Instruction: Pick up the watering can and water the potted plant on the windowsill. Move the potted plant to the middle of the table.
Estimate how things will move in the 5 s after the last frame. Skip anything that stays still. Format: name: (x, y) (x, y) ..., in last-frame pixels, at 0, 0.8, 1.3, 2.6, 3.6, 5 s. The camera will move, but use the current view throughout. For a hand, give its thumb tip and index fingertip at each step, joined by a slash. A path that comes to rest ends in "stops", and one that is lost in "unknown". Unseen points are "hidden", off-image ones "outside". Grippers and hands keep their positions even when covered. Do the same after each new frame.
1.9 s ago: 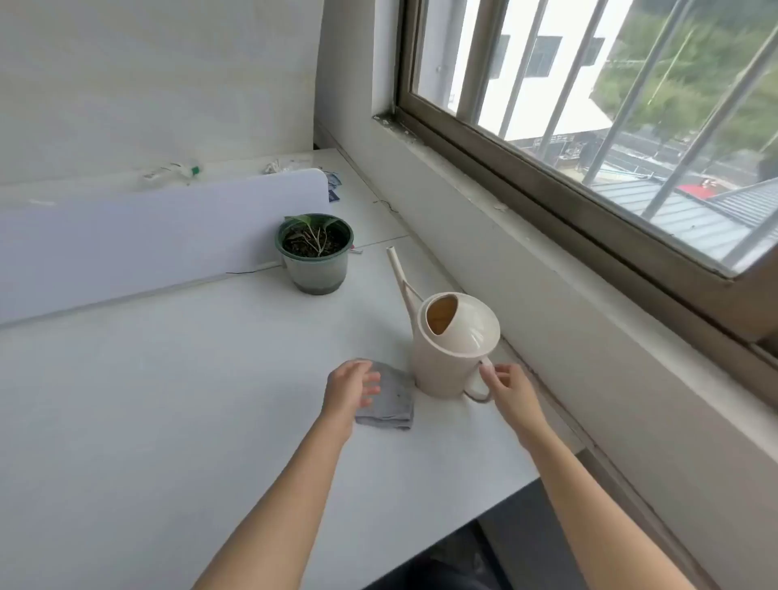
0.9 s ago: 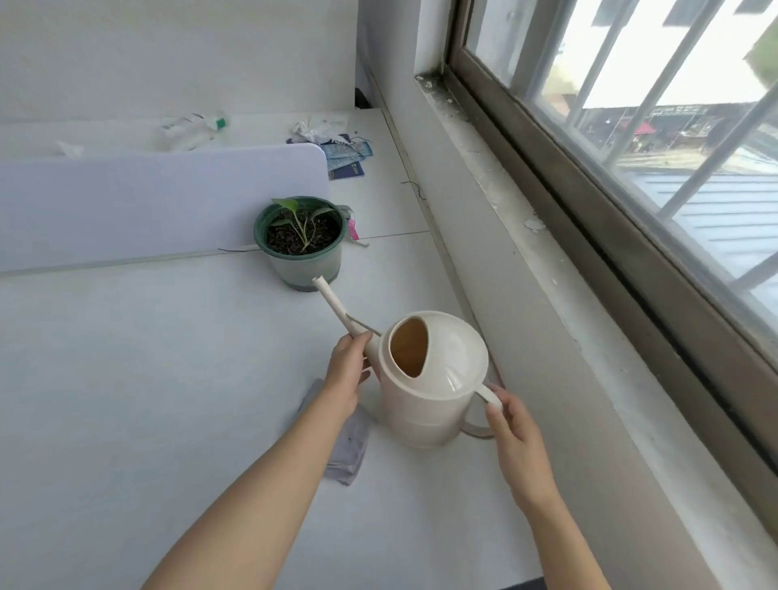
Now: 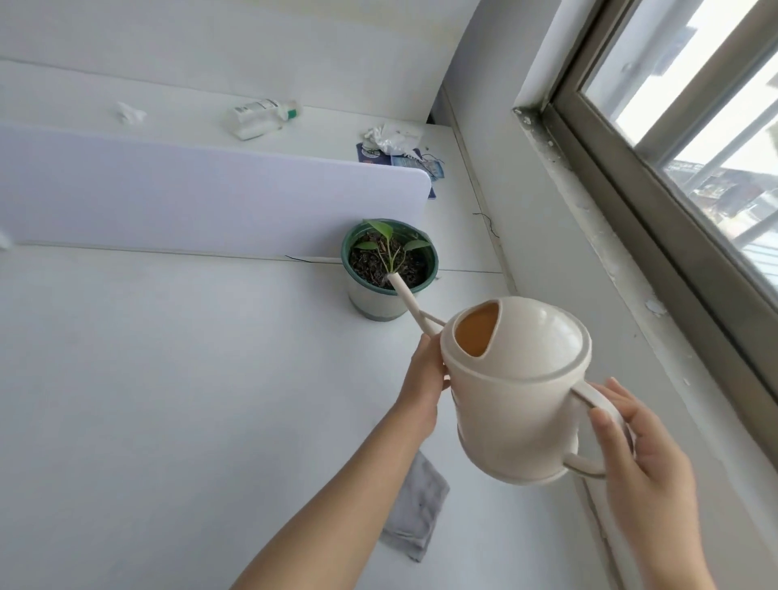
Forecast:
cream watering can: (514, 387) (513, 362) (507, 375) (256, 484) stops
left hand: (457, 332)/(471, 330) (454, 311)/(469, 312) (448, 318)/(445, 315) (154, 486)/(161, 457) (356, 235)/(339, 233) (193, 360)/(178, 320)
right hand: (598, 414)/(583, 395) (566, 371)/(571, 363) (574, 393)/(564, 392) (332, 518)/(329, 516) (429, 276)/(431, 256) (422, 380)/(440, 338)

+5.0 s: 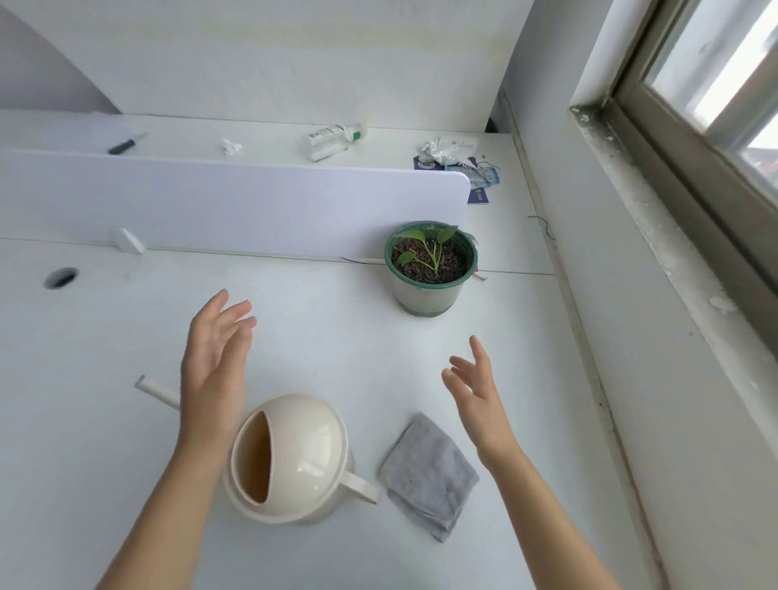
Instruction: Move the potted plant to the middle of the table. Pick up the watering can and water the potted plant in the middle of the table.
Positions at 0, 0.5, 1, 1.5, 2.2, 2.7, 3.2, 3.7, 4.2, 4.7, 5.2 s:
cream watering can: (291, 460) (291, 460) (306, 445) (313, 444) (241, 575) outside outside outside outside outside outside
left hand: (243, 322)/(234, 289) (173, 470)/(163, 450) (226, 417)/(171, 409) (188, 423)/(197, 408) outside outside unknown
right hand: (444, 365)/(467, 328) (365, 477)/(355, 480) (333, 487)/(336, 496) (347, 490)/(347, 497) outside outside unknown

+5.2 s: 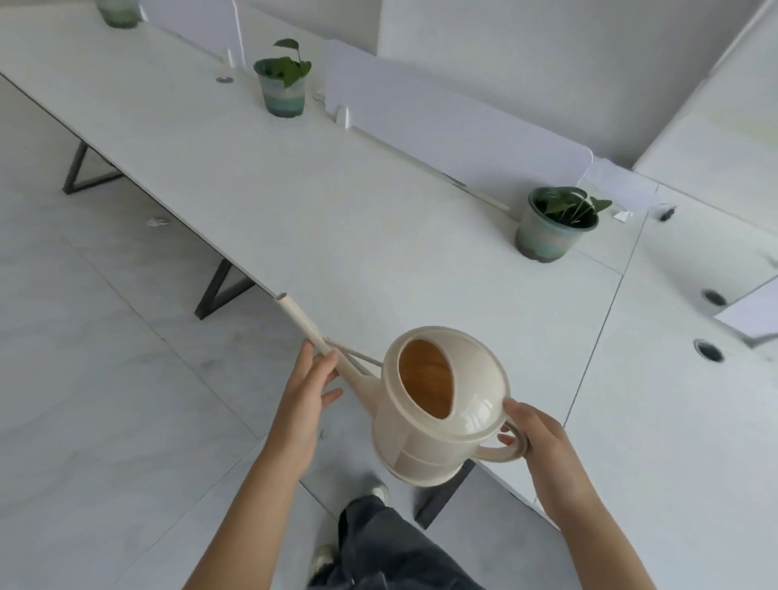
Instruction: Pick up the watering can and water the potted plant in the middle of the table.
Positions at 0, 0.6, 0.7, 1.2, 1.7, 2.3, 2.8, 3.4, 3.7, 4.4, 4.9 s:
cream watering can: (438, 403) (486, 309) (501, 311) (554, 310) (564, 281) (598, 280) (597, 273) (594, 272) (626, 274) (643, 272) (623, 264)
left hand: (333, 348)/(330, 326) (421, 242)/(411, 224) (442, 238)/(435, 221) (534, 220)/(536, 229) (548, 200)/(551, 221) (578, 206)/(579, 233) (577, 196)/(582, 225) (571, 199)/(572, 226) (603, 194)/(604, 217) (617, 193)/(624, 224) (591, 185)/(605, 216)
right hand: (503, 403)/(476, 413) (546, 295)/(524, 306) (566, 288)/(539, 307) (601, 296)/(586, 297) (604, 249)/(589, 246) (633, 190)/(620, 221) (631, 205)/(617, 214) (625, 206)/(611, 213) (657, 196)/(640, 224) (673, 223)/(657, 203) (654, 209)/(641, 206)

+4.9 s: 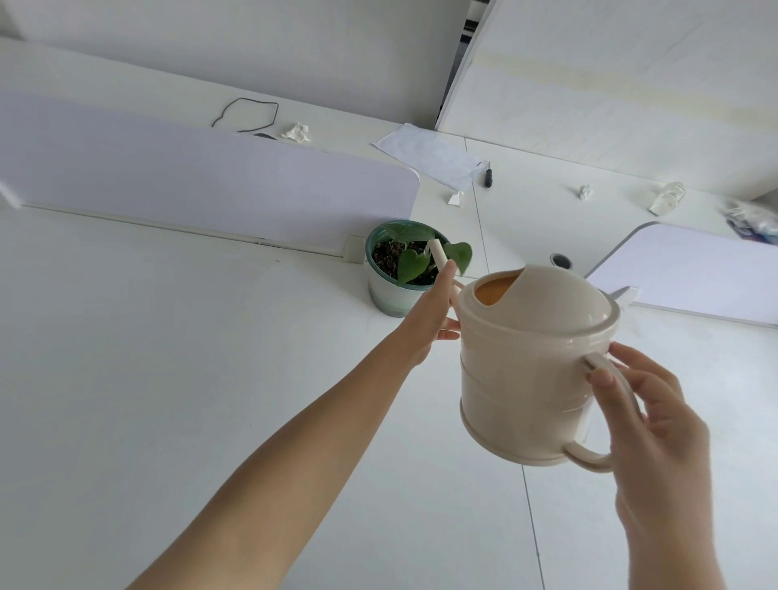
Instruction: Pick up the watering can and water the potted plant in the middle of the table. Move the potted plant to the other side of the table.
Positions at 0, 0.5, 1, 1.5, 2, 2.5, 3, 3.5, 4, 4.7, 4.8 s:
cream watering can: (535, 364) (443, 386) (362, 461) (344, 484) (330, 485) stops
left hand: (452, 260)/(481, 286) (361, 300)/(363, 290) (243, 418)/(239, 391) (209, 466)/(205, 434) (195, 464)/(202, 441) (330, 281)/(323, 271) (384, 239)/(369, 237) (375, 231)/(390, 230) (377, 238)/(387, 239) (308, 266)/(309, 255) (264, 293)/(267, 269)
right hand: (596, 364)/(585, 377) (495, 421)/(485, 431) (432, 493)/(409, 482) (411, 504)/(390, 510) (419, 459)/(398, 477) (458, 316)/(453, 304) (444, 277)/(443, 255) (446, 280)/(448, 256) (450, 280)/(451, 254) (476, 327)/(472, 306) (485, 360)/(467, 334)

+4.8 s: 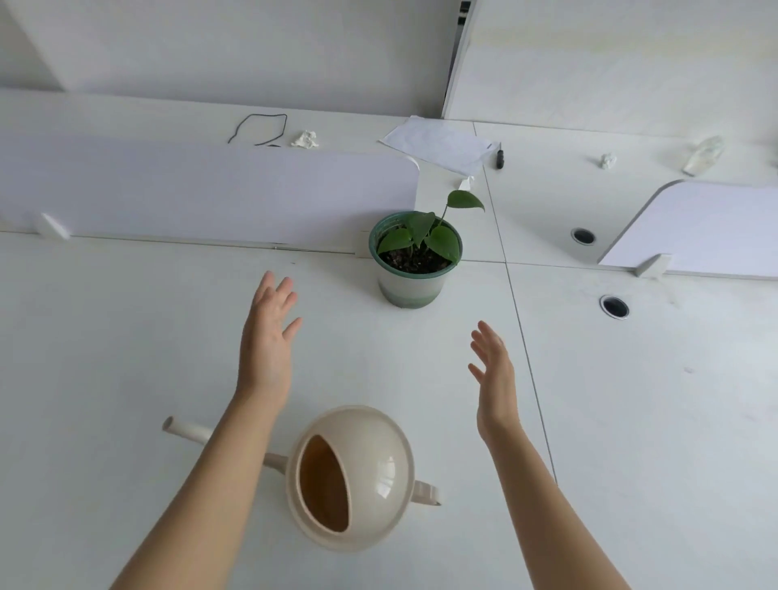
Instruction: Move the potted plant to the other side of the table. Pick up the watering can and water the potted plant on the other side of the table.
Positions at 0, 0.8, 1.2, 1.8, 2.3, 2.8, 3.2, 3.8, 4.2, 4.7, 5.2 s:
cream watering can: (350, 477) (350, 477) (363, 472) (352, 507) outside outside outside outside outside outside outside
left hand: (267, 289)/(271, 267) (210, 460)/(239, 457) (232, 438)/(242, 409) (168, 488)/(187, 448) outside unknown
right hand: (490, 338)/(474, 315) (408, 498)/(424, 467) (414, 519)/(418, 526) (415, 528)/(419, 547) outside outside outside outside outside outside outside

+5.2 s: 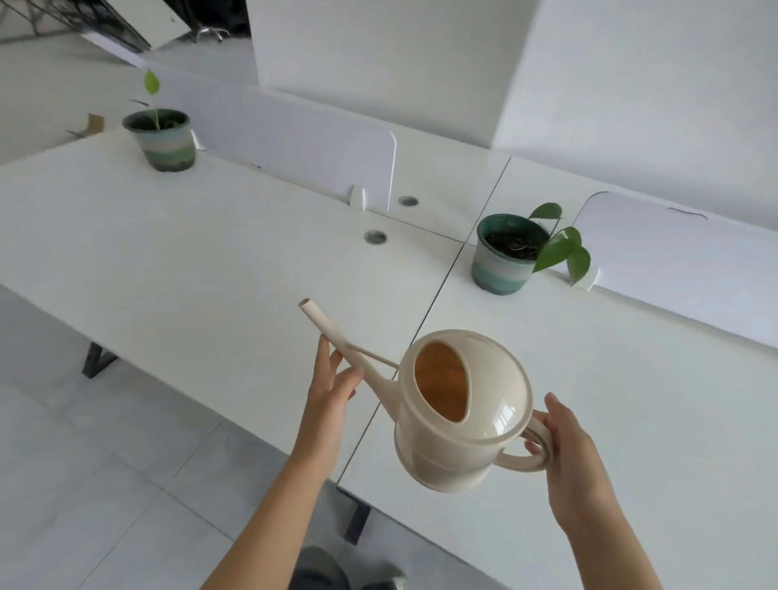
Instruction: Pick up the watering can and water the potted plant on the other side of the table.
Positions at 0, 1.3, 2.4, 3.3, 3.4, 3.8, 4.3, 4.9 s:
cream watering can: (459, 408) (542, 316) (534, 277) (559, 297) (553, 301) (527, 313) (464, 368) (456, 373)
left hand: (366, 364)/(336, 317) (513, 268)/(527, 273) (510, 253)/(517, 258) (538, 265)/(546, 272) (532, 267)/(541, 275) (501, 266)/(510, 275) (415, 285)/(423, 284) (380, 311)/(387, 304)
right hand: (539, 395)/(510, 421) (582, 315)/(560, 320) (560, 252)/(551, 259) (605, 285)/(581, 265) (598, 293)/(574, 271) (571, 311)/(550, 305) (519, 394)/(496, 401) (516, 402)/(518, 409)

